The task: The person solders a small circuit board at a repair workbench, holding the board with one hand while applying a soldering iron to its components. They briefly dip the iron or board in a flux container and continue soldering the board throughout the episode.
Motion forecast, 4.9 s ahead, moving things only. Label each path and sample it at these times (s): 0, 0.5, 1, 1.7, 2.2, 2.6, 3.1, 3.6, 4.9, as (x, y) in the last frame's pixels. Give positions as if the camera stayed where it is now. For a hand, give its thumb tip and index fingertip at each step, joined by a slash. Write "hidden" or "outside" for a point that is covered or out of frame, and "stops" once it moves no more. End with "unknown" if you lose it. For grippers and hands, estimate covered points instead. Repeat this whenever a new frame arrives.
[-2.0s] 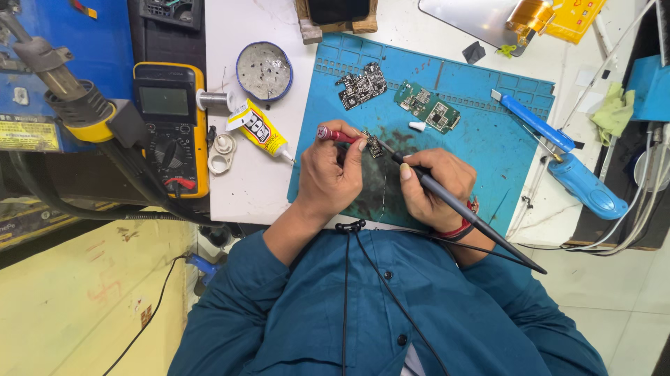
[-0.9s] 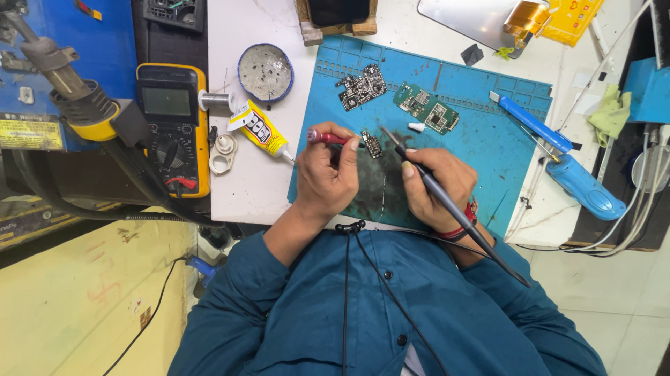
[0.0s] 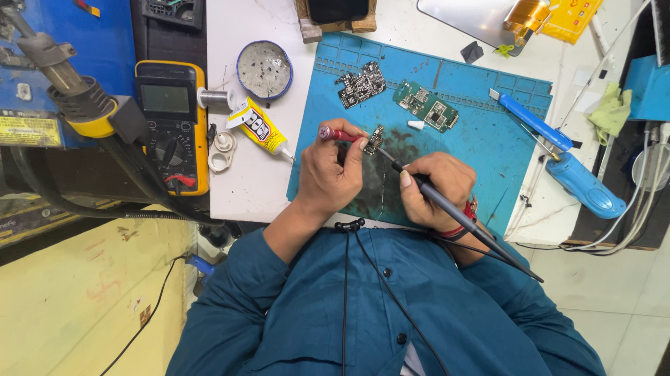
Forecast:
right hand: (404, 171)/(412, 171) (405, 173)/(411, 173) (409, 170)/(416, 171) (405, 169)/(411, 169) (405, 168)/(412, 170) (405, 168)/(411, 168) (404, 167)/(411, 167) (405, 163)/(421, 155) (402, 165)/(412, 159)

